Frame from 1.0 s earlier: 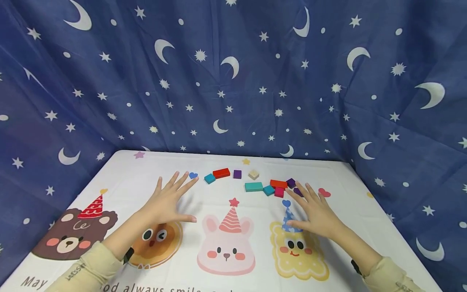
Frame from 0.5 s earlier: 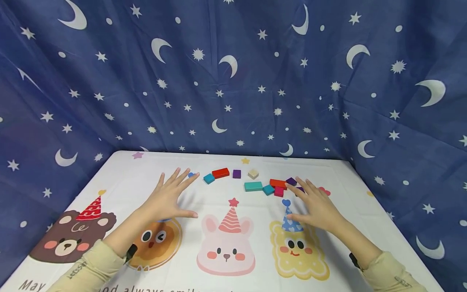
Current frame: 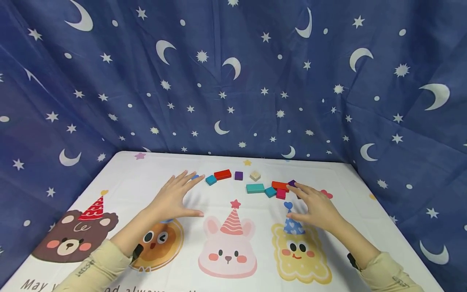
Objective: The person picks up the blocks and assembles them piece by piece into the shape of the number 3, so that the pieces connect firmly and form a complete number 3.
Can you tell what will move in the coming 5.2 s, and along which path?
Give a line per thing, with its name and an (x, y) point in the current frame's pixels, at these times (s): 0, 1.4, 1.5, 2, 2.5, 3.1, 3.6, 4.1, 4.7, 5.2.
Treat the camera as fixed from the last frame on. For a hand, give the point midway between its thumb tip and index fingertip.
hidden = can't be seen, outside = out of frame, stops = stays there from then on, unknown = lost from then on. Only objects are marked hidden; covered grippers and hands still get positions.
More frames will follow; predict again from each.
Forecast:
left hand: (203, 195) (212, 193) (214, 194) (223, 192) (235, 190) (246, 185) (254, 185) stops
right hand: (287, 201) (290, 196) (290, 196) (285, 195) (278, 193) (273, 194) (270, 193) stops

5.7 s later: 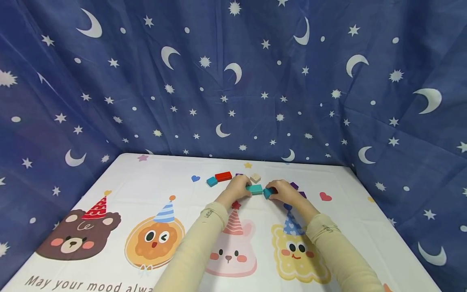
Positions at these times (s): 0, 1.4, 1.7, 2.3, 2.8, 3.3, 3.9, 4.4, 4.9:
long teal block: (254, 189) (236, 194) (230, 195) (221, 200) (221, 201) (221, 199) (223, 201) stops
small blue block: (269, 192) (266, 189) (265, 195) (256, 200) (244, 203) (239, 200) stops
left hand: (251, 190) (233, 196) (227, 196) (217, 201) (218, 202) (218, 200) stops
right hand: (267, 193) (265, 190) (264, 197) (254, 201) (242, 205) (237, 202) stops

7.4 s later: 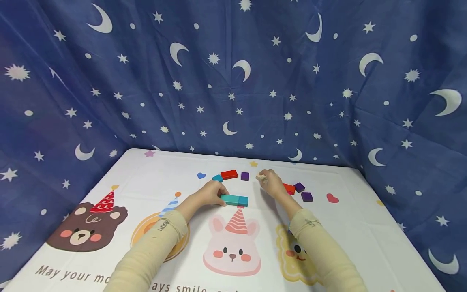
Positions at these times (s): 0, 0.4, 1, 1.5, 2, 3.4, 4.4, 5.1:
small cream wooden block: (260, 178) (260, 178) (259, 178) (259, 178) (259, 179) (256, 183) (252, 191) (251, 193)
right hand: (260, 179) (258, 177) (260, 176) (259, 177) (260, 180) (255, 184) (251, 193) (249, 194)

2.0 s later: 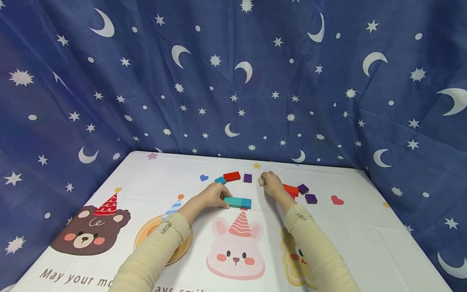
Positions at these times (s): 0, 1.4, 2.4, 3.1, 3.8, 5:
small cream wooden block: (262, 181) (258, 185) (255, 193) stops
right hand: (263, 181) (258, 186) (254, 195) stops

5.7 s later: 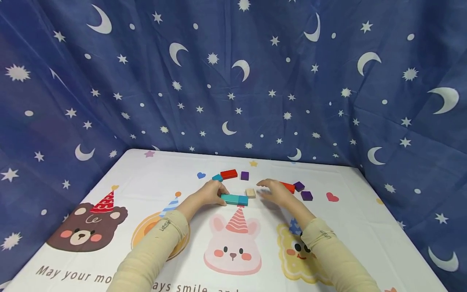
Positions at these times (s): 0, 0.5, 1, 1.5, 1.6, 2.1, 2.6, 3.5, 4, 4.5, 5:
right hand: (258, 190) (269, 188) (281, 189) (291, 187) (292, 188) (291, 188) (296, 188) (297, 190) (297, 188) (296, 184) (289, 179)

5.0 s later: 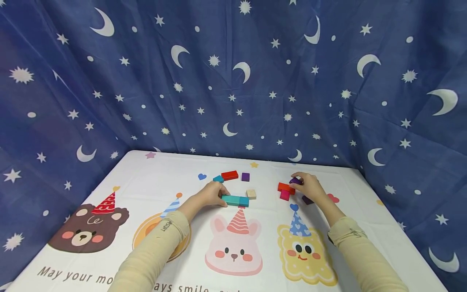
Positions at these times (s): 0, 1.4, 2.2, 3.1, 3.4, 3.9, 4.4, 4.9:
small purple block: (296, 182) (271, 182) (261, 197) (252, 211) stops
right hand: (290, 180) (270, 183) (261, 199) (251, 212) stops

